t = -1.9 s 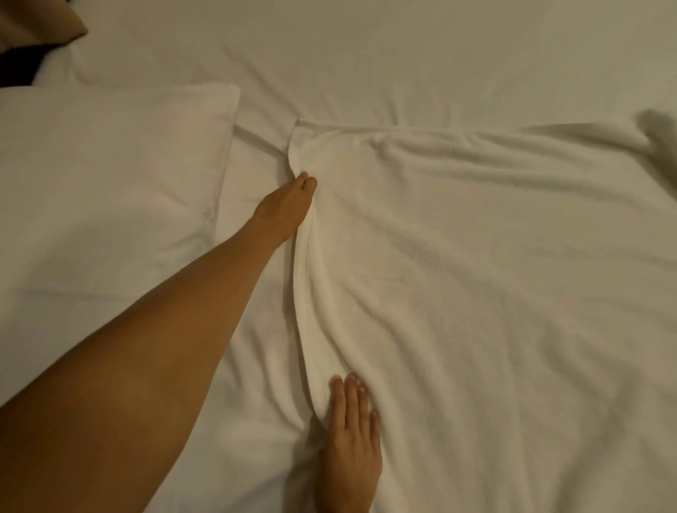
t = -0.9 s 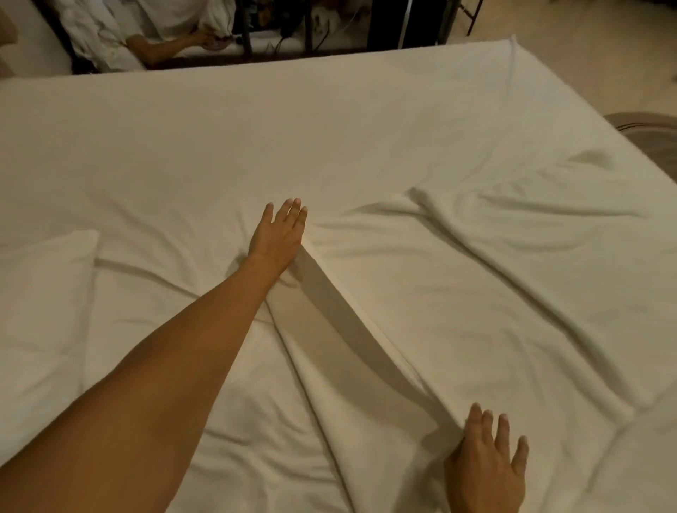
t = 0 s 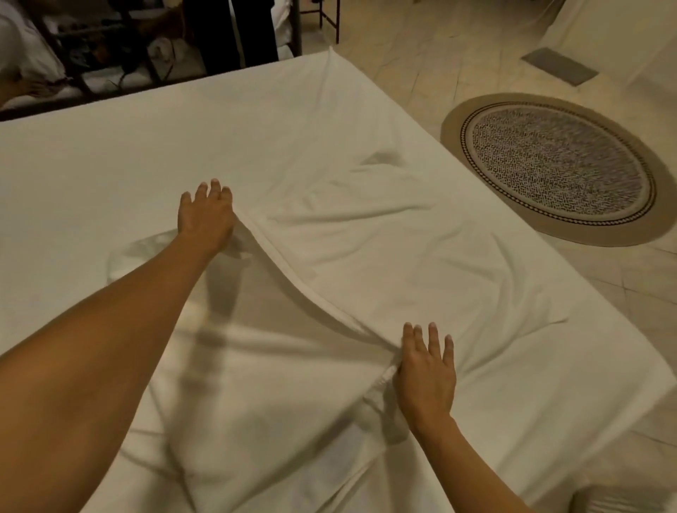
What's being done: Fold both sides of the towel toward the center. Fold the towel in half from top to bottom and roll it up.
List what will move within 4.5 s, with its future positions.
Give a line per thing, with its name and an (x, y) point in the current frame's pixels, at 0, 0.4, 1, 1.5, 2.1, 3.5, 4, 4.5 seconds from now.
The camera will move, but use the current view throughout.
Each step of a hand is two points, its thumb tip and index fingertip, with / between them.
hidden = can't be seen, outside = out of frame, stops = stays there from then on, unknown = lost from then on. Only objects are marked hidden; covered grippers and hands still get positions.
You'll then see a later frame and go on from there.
white towel: (328, 328) (358, 283) (425, 252) (373, 222) (389, 237) (372, 271) (394, 274) (409, 280)
left hand: (215, 211)/(220, 182) (288, 179)/(290, 166) (434, 143)/(432, 113) (430, 208)/(422, 190) (409, 164)/(407, 163) (461, 311)/(446, 284) (482, 320)/(463, 293) (500, 334)/(469, 306)
right hand: (413, 376)/(412, 335) (472, 322)/(477, 286) (546, 253)/(566, 223) (495, 271)/(506, 255) (491, 276)/(501, 263) (521, 305)/(528, 285) (593, 304)/(603, 286) (537, 327)/(536, 297)

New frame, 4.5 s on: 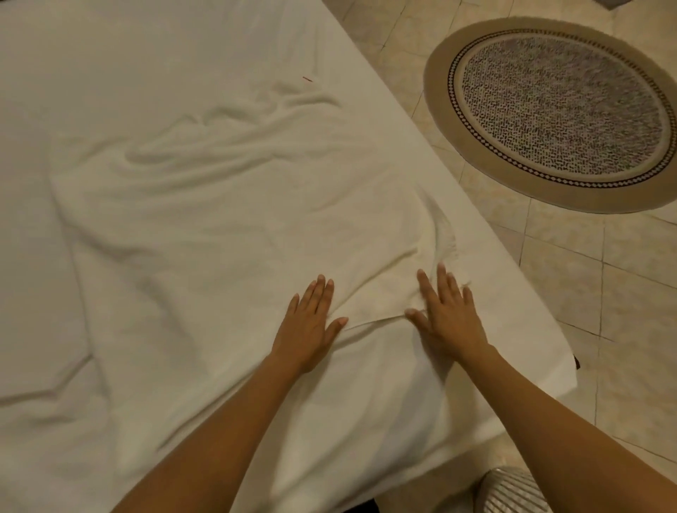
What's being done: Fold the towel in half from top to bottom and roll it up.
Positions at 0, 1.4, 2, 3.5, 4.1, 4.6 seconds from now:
white towel: (249, 243) (259, 267) (262, 259) (229, 241) (313, 220) (343, 215)
left hand: (347, 316)/(330, 278) (186, 446)/(164, 391) (97, 313)/(103, 277) (76, 154)/(93, 138) (263, 78)/(278, 61) (350, 168)/(348, 141)
right hand: (410, 308)/(425, 270) (448, 328)/(441, 289) (183, 403)/(206, 372) (218, 379)/(242, 323) (418, 292)/(430, 248) (390, 252)/(416, 241)

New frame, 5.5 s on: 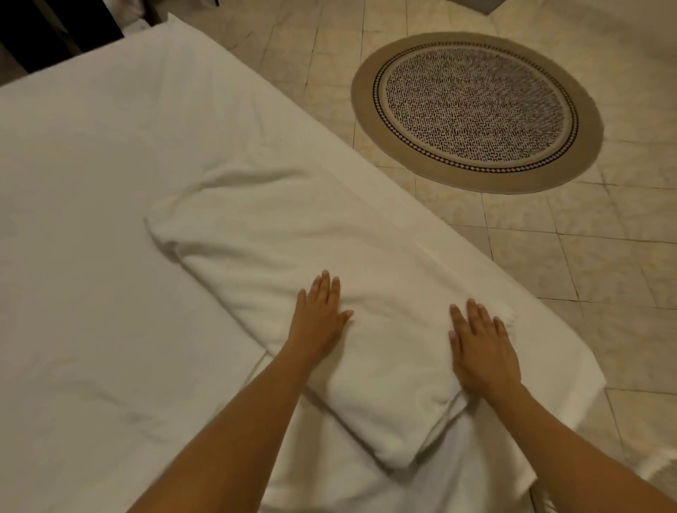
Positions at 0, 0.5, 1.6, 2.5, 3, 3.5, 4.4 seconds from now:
white towel: (338, 280) (334, 296) (345, 310) (363, 425) (310, 359) (289, 313) (282, 272)
left hand: (349, 308)/(334, 275) (439, 418)/(390, 394) (353, 476)/(349, 421) outside outside/(264, 446) (199, 352)/(198, 303) (222, 234)/(197, 211)
right hand: (454, 329)/(458, 303) (475, 407)/(459, 343) (506, 378)/(462, 352) outside/(501, 480) (467, 393)/(422, 351) (365, 268)/(336, 237) (285, 216)/(279, 189)

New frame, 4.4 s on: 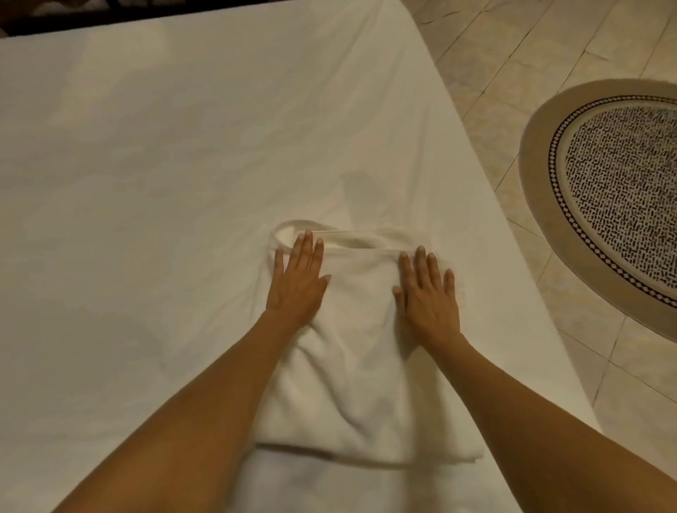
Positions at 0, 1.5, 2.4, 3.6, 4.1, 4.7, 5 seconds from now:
white towel: (365, 344) (361, 334) (354, 486) (348, 372) (343, 368) (352, 373) (352, 358)
left hand: (328, 272)/(317, 236) (275, 401)/(295, 354) outside (312, 355)/(297, 317) (309, 349)/(297, 315) (272, 424)/(289, 368) (273, 409)/(290, 356)
right hand: (398, 284)/(408, 251) (424, 416)/(407, 372) outside (381, 353)/(388, 315) (380, 350)/(386, 314) (391, 431)/(397, 373) (402, 402)/(398, 355)

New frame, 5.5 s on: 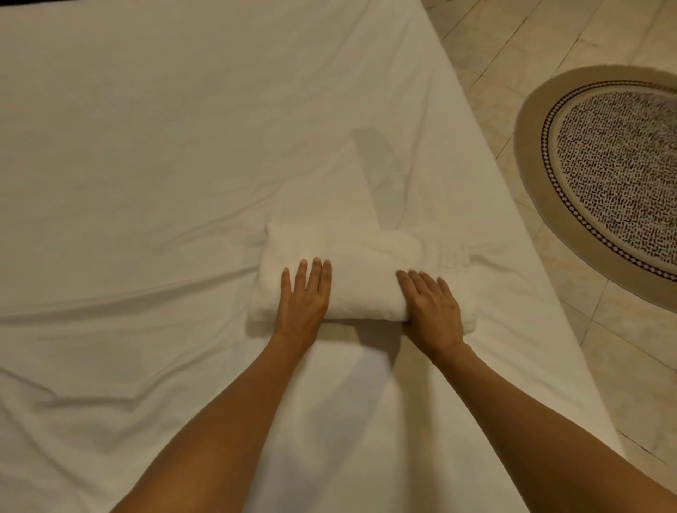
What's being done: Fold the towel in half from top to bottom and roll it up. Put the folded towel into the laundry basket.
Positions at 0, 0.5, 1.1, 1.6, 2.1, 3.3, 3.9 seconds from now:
white towel: (364, 275) (380, 305) (622, 471) outside outside outside outside
left hand: (302, 318)/(316, 274) (304, 344)/(325, 302) (503, 468)/(546, 426) outside outside outside outside
right hand: (410, 318)/(405, 278) (427, 362)/(427, 314) outside outside outside outside outside

